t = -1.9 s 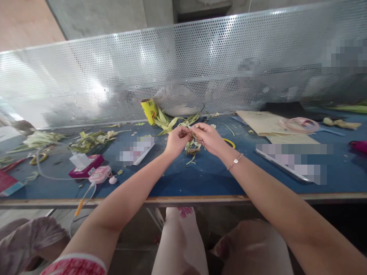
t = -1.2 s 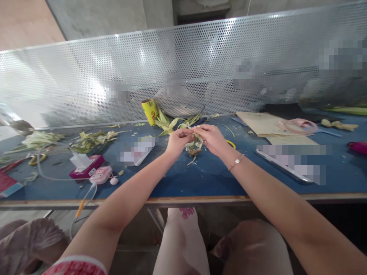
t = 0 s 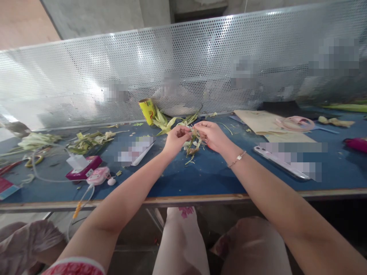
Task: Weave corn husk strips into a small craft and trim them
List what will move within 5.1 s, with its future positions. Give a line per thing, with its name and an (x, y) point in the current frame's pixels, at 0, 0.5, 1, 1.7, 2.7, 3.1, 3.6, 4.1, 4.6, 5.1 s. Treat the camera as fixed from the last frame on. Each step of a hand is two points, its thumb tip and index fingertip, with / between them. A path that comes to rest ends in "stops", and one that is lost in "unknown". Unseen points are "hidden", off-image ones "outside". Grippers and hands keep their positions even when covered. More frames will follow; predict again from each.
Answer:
woven corn husk craft: (194, 133) (193, 135) (193, 133) (190, 132) (185, 132) (184, 133) (184, 131) (185, 133) (186, 133) (187, 130)
left hand: (193, 134)/(190, 131) (195, 132)/(191, 133) (195, 135)/(193, 134) (193, 132)/(190, 133) (189, 130)/(186, 133) (184, 127)/(182, 134) (182, 127)/(181, 133) (179, 127)/(181, 132) (180, 128)/(181, 133) (185, 128)/(185, 134)
right hand: (193, 126)/(196, 129) (190, 126)/(194, 131) (191, 125)/(194, 131) (195, 125)/(195, 124) (190, 134)/(189, 136) (189, 136)/(188, 138) (187, 138)/(185, 140) (189, 141)/(188, 142) (190, 145)/(190, 146) (188, 133)/(195, 140)

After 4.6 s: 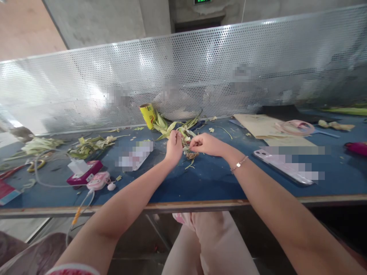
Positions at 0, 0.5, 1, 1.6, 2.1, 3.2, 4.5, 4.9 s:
left hand: (180, 133)/(181, 138) (185, 133)/(185, 138) (188, 135)/(186, 138) (192, 135)/(191, 134) (192, 136)/(190, 138) (188, 133)/(185, 136) (184, 133)/(183, 137) (179, 130)/(177, 134)
right hand: (191, 150)/(190, 151) (188, 138)/(195, 145) (192, 134)/(198, 141) (192, 133)/(199, 141) (191, 133)/(199, 141) (188, 137)/(195, 144) (192, 128)/(194, 135) (190, 131)/(192, 137)

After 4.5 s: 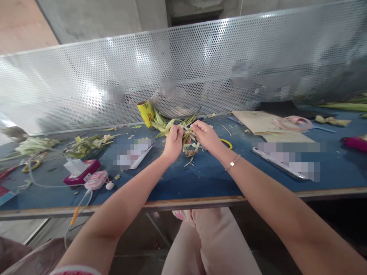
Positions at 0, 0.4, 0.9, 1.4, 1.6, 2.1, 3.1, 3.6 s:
left hand: (182, 130)/(182, 134) (177, 127)/(175, 131) (177, 130)/(177, 133) (180, 127)/(179, 131) (187, 129)/(186, 129) (188, 133)/(188, 133) (191, 135)/(193, 136) (189, 133)/(190, 133)
right hand: (191, 125)/(193, 132) (188, 128)/(191, 134) (184, 137)/(189, 143) (189, 131)/(193, 138) (194, 125)/(196, 130) (194, 132)/(190, 130) (195, 132)/(190, 135) (194, 129)/(194, 129)

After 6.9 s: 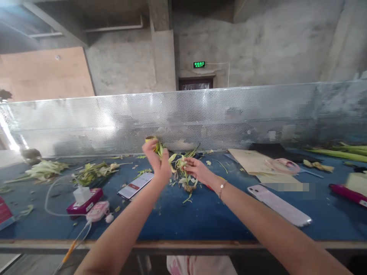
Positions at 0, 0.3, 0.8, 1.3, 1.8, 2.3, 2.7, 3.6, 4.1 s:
woven corn husk craft: (182, 163) (184, 167) (186, 170) (185, 172) (185, 174) (188, 173) (191, 171) (185, 168) (183, 168)
scissors with red and yellow handles: (211, 183) (211, 183) (211, 183) (211, 183) (211, 183) (211, 183) (211, 183) (207, 179) (200, 173)
left hand: (168, 152)/(163, 144) (181, 166)/(181, 168) (187, 166)/(180, 172) (188, 160)/(182, 171) (188, 162)/(181, 172) (185, 161)/(182, 172) (195, 173)/(190, 173) (185, 168)/(183, 171) (176, 168)/(175, 169)
right hand: (183, 169)/(183, 162) (185, 174)/(184, 169) (188, 171)/(192, 178) (186, 171)/(193, 179) (186, 174)/(195, 181) (190, 170)/(196, 177) (194, 168)/(194, 172) (212, 184)/(215, 186) (197, 173)/(205, 167)

